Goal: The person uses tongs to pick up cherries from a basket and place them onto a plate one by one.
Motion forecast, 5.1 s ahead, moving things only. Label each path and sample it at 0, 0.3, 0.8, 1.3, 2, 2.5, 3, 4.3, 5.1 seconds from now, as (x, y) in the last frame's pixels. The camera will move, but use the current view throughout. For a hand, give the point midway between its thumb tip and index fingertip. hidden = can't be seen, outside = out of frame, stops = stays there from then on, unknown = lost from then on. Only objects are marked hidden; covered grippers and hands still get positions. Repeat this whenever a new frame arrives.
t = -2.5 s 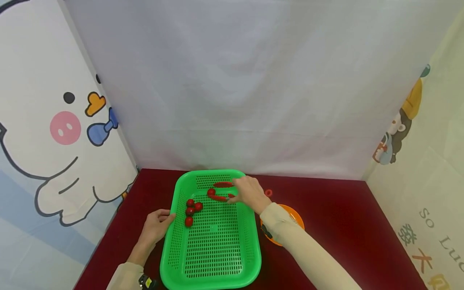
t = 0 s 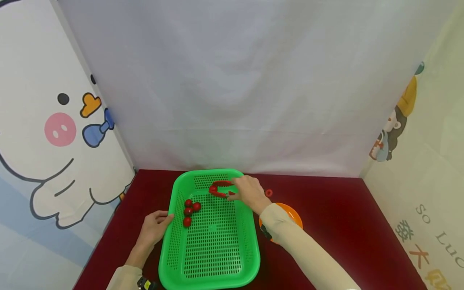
red tongs: (233, 190) (237, 190) (243, 190) (254, 193) (270, 199) (283, 206) (296, 215) (305, 231) (304, 229)
red cherry: (213, 189) (216, 188) (219, 186) (229, 185) (243, 187) (257, 191) (270, 198) (279, 216) (278, 217)
right hand: (227, 191) (230, 190) (236, 191) (248, 194) (264, 199) (277, 206) (289, 214) (297, 228) (297, 227)

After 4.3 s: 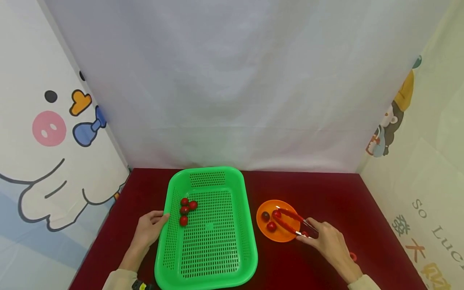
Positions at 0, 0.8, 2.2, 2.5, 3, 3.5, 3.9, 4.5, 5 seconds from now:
red tongs: (302, 228) (302, 226) (279, 201) (268, 199) (253, 200) (242, 200) (233, 201) (219, 208) (211, 211)
right hand: (294, 226) (294, 224) (272, 202) (264, 200) (248, 200) (237, 199) (229, 202) (215, 209) (209, 213)

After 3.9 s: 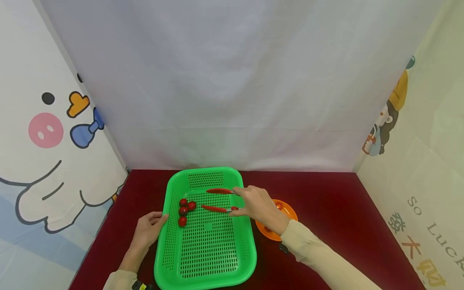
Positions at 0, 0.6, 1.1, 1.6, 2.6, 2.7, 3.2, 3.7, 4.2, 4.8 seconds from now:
red tongs: (232, 201) (218, 208) (210, 212) (205, 215) (204, 214) (205, 214) (210, 213) (218, 211) (227, 210) (235, 211)
red cherry: (182, 222) (182, 222) (182, 222) (182, 222) (184, 219) (184, 218) (188, 217) (194, 213) (201, 211) (207, 209)
right hand: (228, 202) (214, 209) (208, 213) (206, 217) (205, 217) (206, 217) (209, 216) (215, 212) (222, 211) (232, 214)

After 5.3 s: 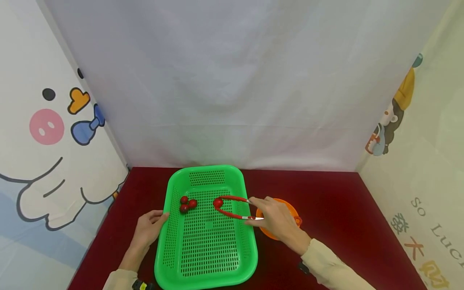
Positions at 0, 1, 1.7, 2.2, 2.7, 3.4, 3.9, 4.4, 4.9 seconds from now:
red tongs: (247, 209) (273, 210) (295, 221) (305, 233) (308, 237) (309, 237) (306, 232) (301, 220) (291, 211)
red cherry: (218, 203) (244, 197) (266, 205) (277, 215) (280, 220) stops
right hand: (243, 210) (267, 209) (289, 221) (298, 230) (299, 234) (300, 234) (299, 229) (294, 219) (285, 209)

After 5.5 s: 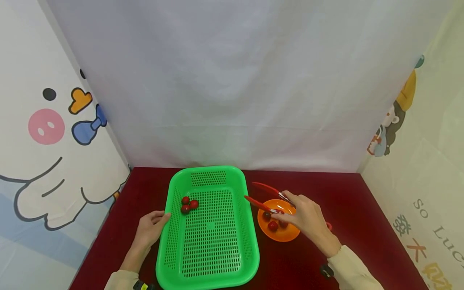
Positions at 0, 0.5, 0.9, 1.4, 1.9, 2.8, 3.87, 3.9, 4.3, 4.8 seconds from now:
red tongs: (277, 204) (263, 199) (254, 197) (242, 196) (232, 196) (217, 199) (215, 200) (215, 200) (220, 194) (226, 190)
red cherry: (194, 205) (194, 205) (194, 205) (194, 205) (194, 205) (194, 205) (194, 203) (194, 202) (198, 197) (203, 191)
right hand: (272, 204) (258, 199) (249, 199) (237, 196) (225, 196) (214, 200) (213, 203) (213, 203) (216, 196) (221, 192)

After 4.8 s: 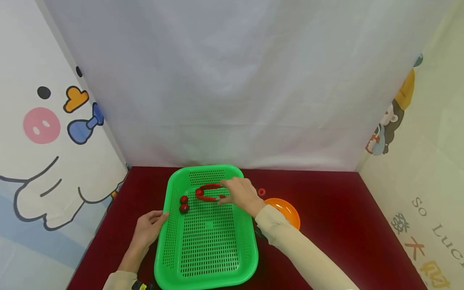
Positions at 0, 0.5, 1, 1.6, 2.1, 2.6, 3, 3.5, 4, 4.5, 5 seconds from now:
red tongs: (223, 193) (232, 191) (243, 192) (256, 196) (268, 200) (279, 204) (289, 208) (301, 215) (307, 220) stops
red cherry: (199, 193) (207, 188) (216, 185) (229, 183) (241, 184) (253, 185) (263, 189) (276, 195) (282, 202) (283, 205) (284, 205)
right hand: (218, 194) (228, 192) (237, 191) (251, 195) (262, 199) (274, 203) (283, 207) (293, 212) (298, 217) stops

